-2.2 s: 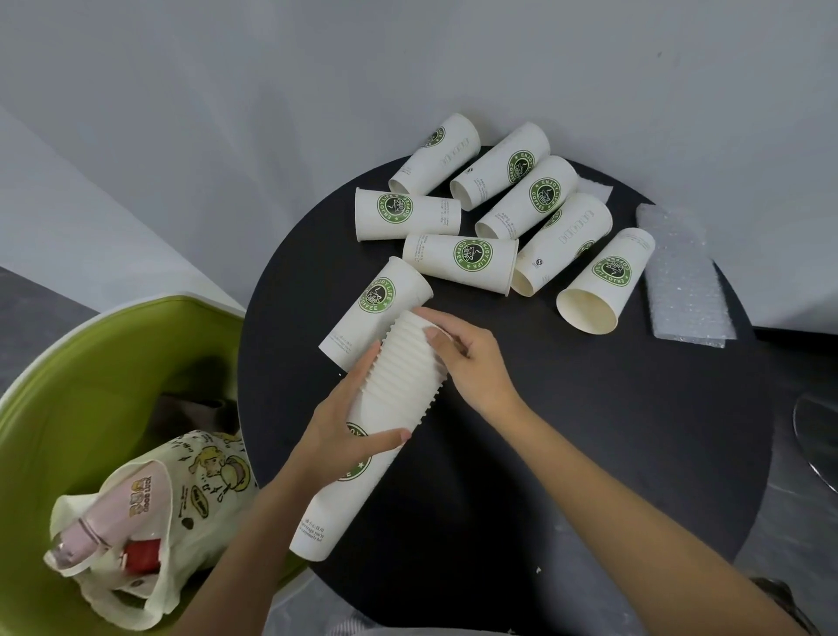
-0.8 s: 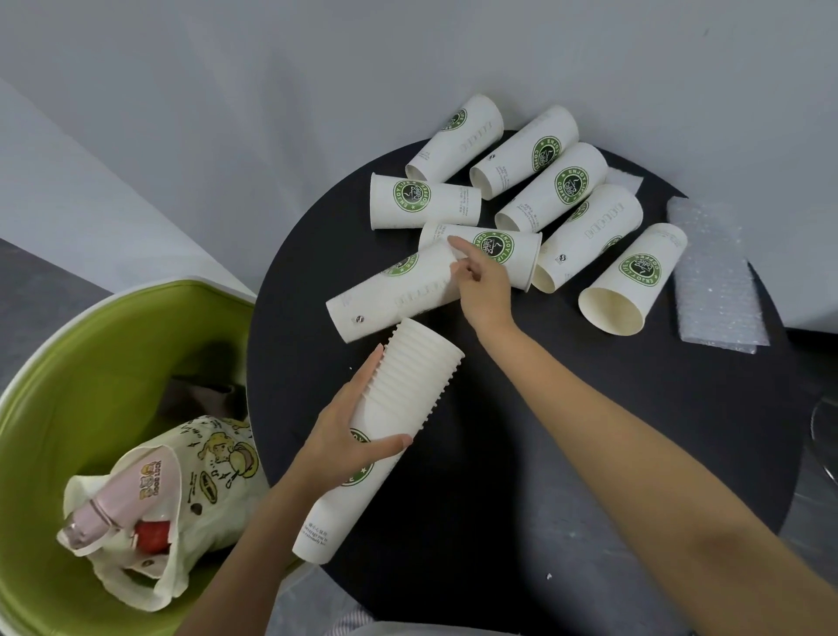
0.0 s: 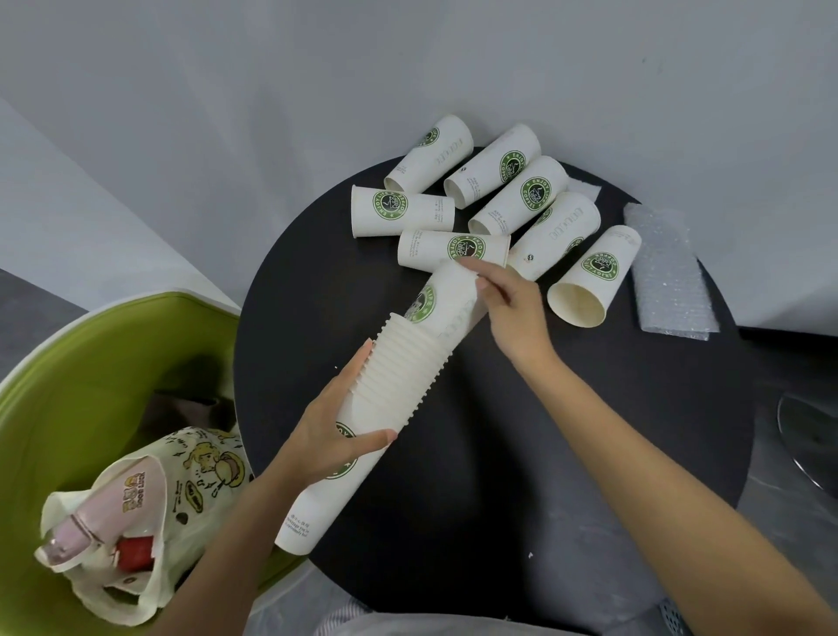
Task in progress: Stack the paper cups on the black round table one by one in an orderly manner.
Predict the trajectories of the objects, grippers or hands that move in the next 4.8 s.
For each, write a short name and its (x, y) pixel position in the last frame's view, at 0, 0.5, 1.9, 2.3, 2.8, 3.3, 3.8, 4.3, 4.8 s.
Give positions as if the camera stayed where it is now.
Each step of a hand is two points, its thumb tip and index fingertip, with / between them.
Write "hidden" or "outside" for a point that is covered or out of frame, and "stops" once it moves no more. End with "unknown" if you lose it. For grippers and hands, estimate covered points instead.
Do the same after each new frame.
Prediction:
stack of white paper cups: (364, 433) (373, 432) (377, 408) (360, 426) (349, 435) (368, 434) (382, 436) (405, 415) (420, 405)
white paper cup with green logo: (443, 308) (432, 323) hidden hidden hidden hidden hidden hidden hidden
white paper cup with green logo: (454, 252) (454, 252) (448, 254) (426, 276) (470, 294) (433, 319) (449, 327) hidden hidden
left hand: (399, 436)/(371, 344) (406, 432)/(379, 345) (417, 397)/(394, 312) (401, 414)/(376, 327) (390, 422)/(366, 332) (409, 430)/(388, 337) (425, 432)/(406, 337) (450, 412)/(428, 316) (460, 406)/(443, 314)
right hand: (482, 285)/(463, 263) (432, 330)/(422, 306) (491, 274)/(492, 244) (480, 286)/(484, 252) (533, 274)/(520, 246) (453, 326)/(426, 305) (449, 335)/(439, 311) (486, 312)/(476, 294) (583, 298)/(570, 303)

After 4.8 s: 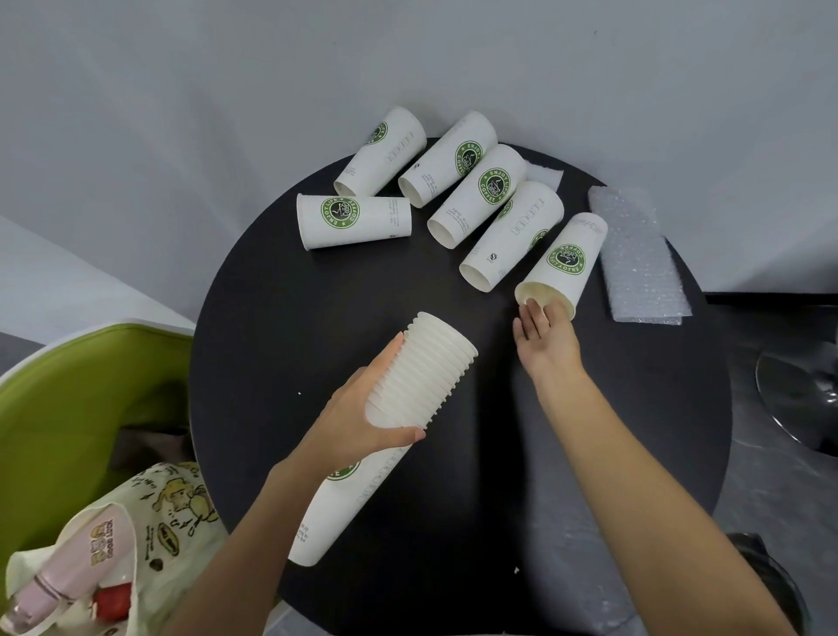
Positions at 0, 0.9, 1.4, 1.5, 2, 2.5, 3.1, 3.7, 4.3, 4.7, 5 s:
stack of white paper cups: (382, 437) (377, 457) (358, 469) (360, 470) (360, 478) (373, 474) (383, 454) (394, 380) (402, 343) (389, 357) (385, 365)
white paper cup with green logo: (563, 265) (547, 306) (512, 323) (505, 324) (490, 342) (450, 349) (456, 339) hidden hidden hidden hidden
left hand: (426, 432)/(400, 333) (424, 453)/(401, 348) (406, 466)/(382, 354) (407, 467)/(384, 356) (404, 476)/(390, 371) (421, 477)/(401, 364) (440, 452)/(415, 336) (440, 367)/(419, 277) (443, 328)/(426, 253) (428, 344)/(413, 265) (426, 355)/(413, 273)
right hand: (549, 297)/(538, 301) (568, 351)/(570, 329) (594, 315)/(589, 283) (585, 310)/(579, 277) (547, 307)/(529, 283) (463, 354)/(445, 331) (469, 342)/(454, 324) (544, 232)/(526, 221) (549, 207)/(546, 188) (566, 219)/(558, 199) (571, 201)/(563, 178)

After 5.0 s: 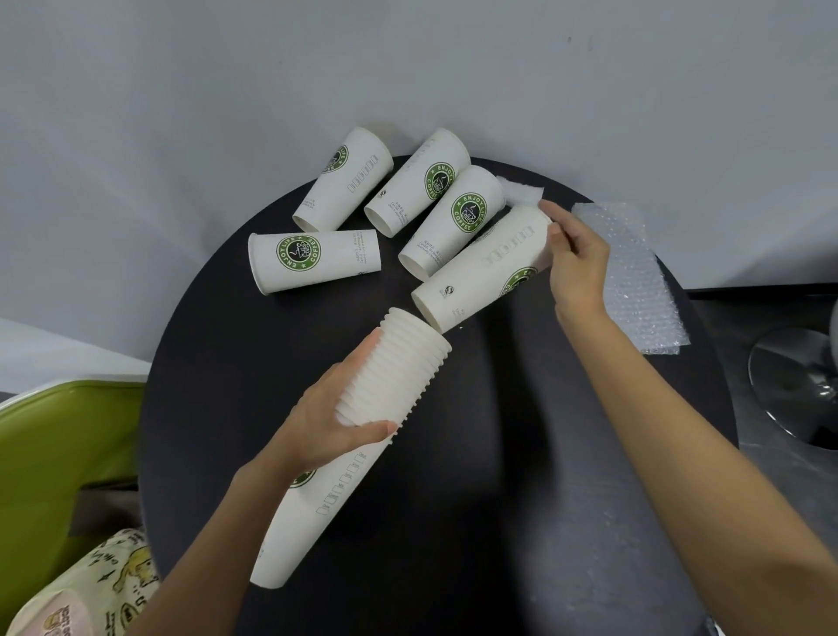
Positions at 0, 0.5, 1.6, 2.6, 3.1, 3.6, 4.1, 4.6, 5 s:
stack of white paper cups: (351, 445) (356, 445) (270, 447) (216, 451) (238, 459) (257, 457) (285, 444) (287, 450) (303, 430)
white paper cup with green logo: (487, 268) (434, 302) hidden hidden hidden hidden hidden hidden hidden
white paper cup with green logo: (313, 258) (313, 258) (313, 258) (321, 263) (349, 235) (367, 274) (367, 294) (359, 305) (371, 295)
left hand: (399, 428)/(380, 330) (406, 430)/(386, 326) (314, 413)/(277, 326) (256, 419)/(225, 337) (284, 433)/(252, 341) (306, 436)/(273, 341) (323, 432)/(293, 333) (333, 432)/(303, 336) (352, 411)/(318, 311)
right hand: (553, 233)/(543, 208) (459, 296)/(437, 276) (342, 277)/(328, 259) (262, 288)/(242, 229) (308, 198)/(350, 156) (355, 243)/(384, 239) (351, 294)/(370, 277) (361, 307)/(345, 301) (376, 299)/(359, 293)

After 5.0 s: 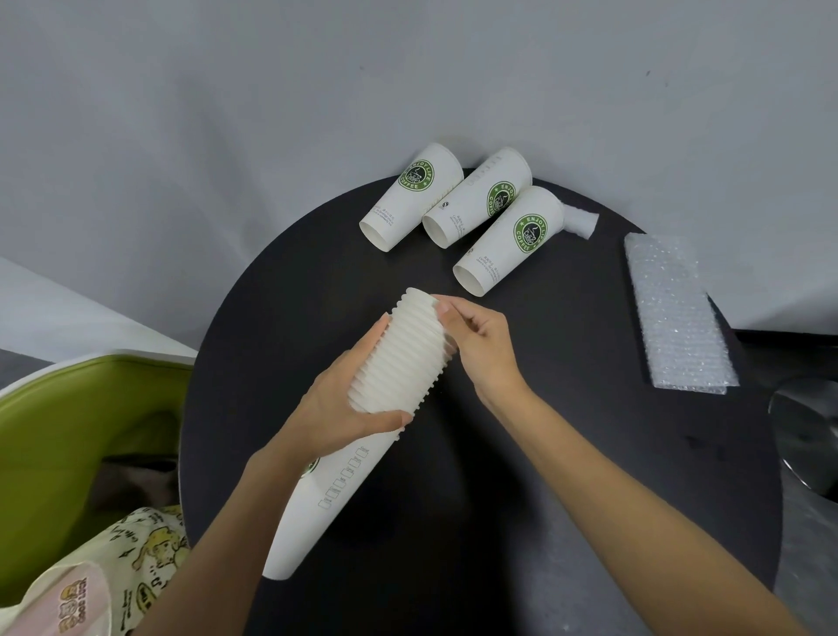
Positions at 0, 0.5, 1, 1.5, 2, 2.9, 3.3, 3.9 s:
stack of white paper cups: (361, 431) (378, 394) (379, 385) (371, 394) (364, 421) (380, 423) (387, 422) (397, 395)
white paper cup with green logo: (511, 240) (511, 240) (532, 234) (518, 268) (528, 256) (474, 294) (477, 296) hidden
left hand: (413, 417)/(386, 314) (422, 384)/(404, 290) (420, 376)/(405, 288) (412, 383)/(396, 292) (409, 411)/(396, 315) (432, 420)/(418, 316) (437, 414)/(425, 311) (443, 379)/(425, 285)
right hand: (442, 309)/(425, 301) (543, 224)/(536, 211) (552, 193)/(559, 176) (551, 214)/(544, 218) (589, 209)/(570, 194) (476, 301)/(465, 276) (473, 303)/(462, 280) (501, 256)/(492, 239)

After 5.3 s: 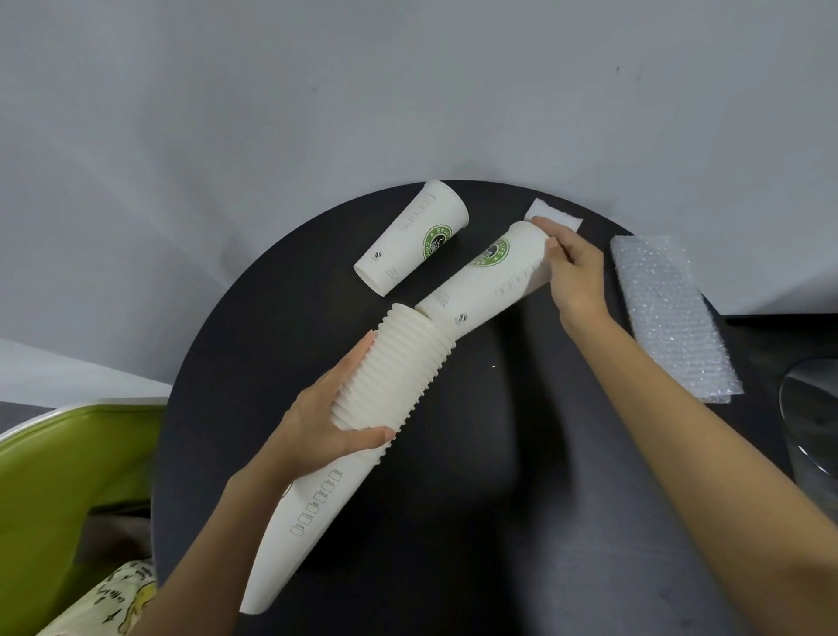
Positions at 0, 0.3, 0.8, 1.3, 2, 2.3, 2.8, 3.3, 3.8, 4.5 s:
stack of white paper cups: (344, 455) (358, 461) (360, 459) (355, 459) (332, 437) (332, 442) (335, 455) (342, 463) (347, 470) (328, 331)
white paper cup with green logo: (487, 281) (457, 299) (439, 313) hidden hidden hidden hidden hidden hidden hidden
white paper cup with green logo: (412, 236) (412, 236) (412, 236) (412, 236) (405, 232) (413, 233) (430, 262) (409, 309) (415, 354) hidden
left hand: (395, 436)/(373, 333) (406, 445)/(386, 341) (411, 441)/(389, 338) (402, 431)/(378, 335) (373, 407)/(346, 323) (375, 411)/(348, 324) (378, 424)/(348, 331) (387, 437)/(358, 339) (400, 448)/(366, 336) (369, 351)/(293, 233)
right hand: (550, 247)/(534, 225) (492, 284)/(467, 259) (446, 317)/(430, 294) (463, 271)/(449, 251) (457, 205)/(459, 181) (473, 210)/(470, 186) (489, 234)/(470, 211) (443, 294)/(418, 275) (436, 308)/(432, 264) (313, 304)/(390, 165)

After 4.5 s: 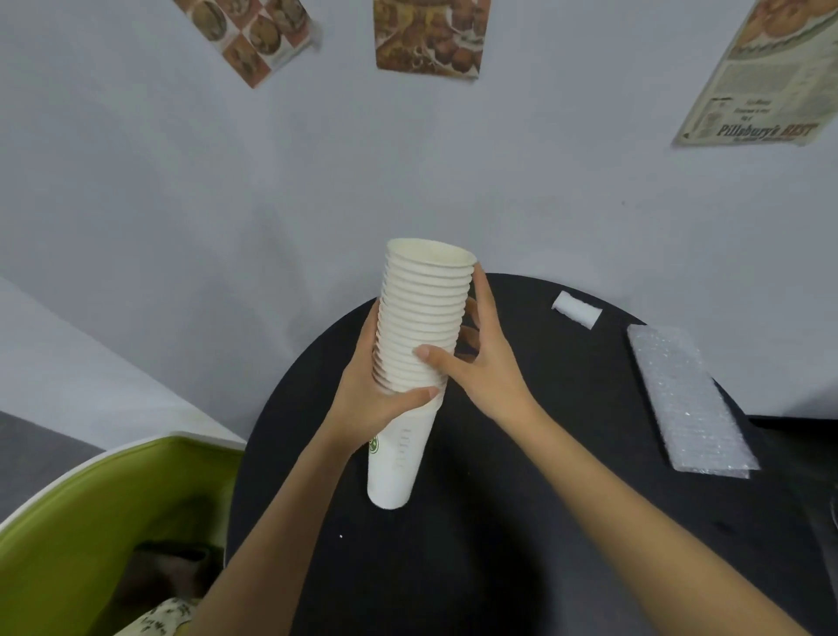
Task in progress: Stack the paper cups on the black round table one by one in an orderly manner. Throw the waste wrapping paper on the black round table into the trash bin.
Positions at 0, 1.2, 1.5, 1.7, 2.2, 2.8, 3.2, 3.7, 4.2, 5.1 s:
stack of white paper cups: (412, 370) (377, 292) (381, 293) stops
left hand: (443, 385)/(395, 300) (405, 310)/(344, 256) (399, 310)/(341, 258) (394, 304)/(340, 248) (390, 308)/(349, 256) (371, 306)/(335, 272) (392, 351)/(402, 345) (502, 399)/(518, 400) (541, 408)/(543, 385) (548, 391)/(565, 373)
right hand: (414, 344)/(470, 262) (371, 291)/(404, 210) (381, 290)/(407, 211) (383, 303)/(420, 231) (387, 278)/(402, 231) (407, 286)/(419, 242) (493, 329)/(480, 307) (597, 392)/(583, 375) (599, 375)/(591, 359) (574, 320)/(570, 295)

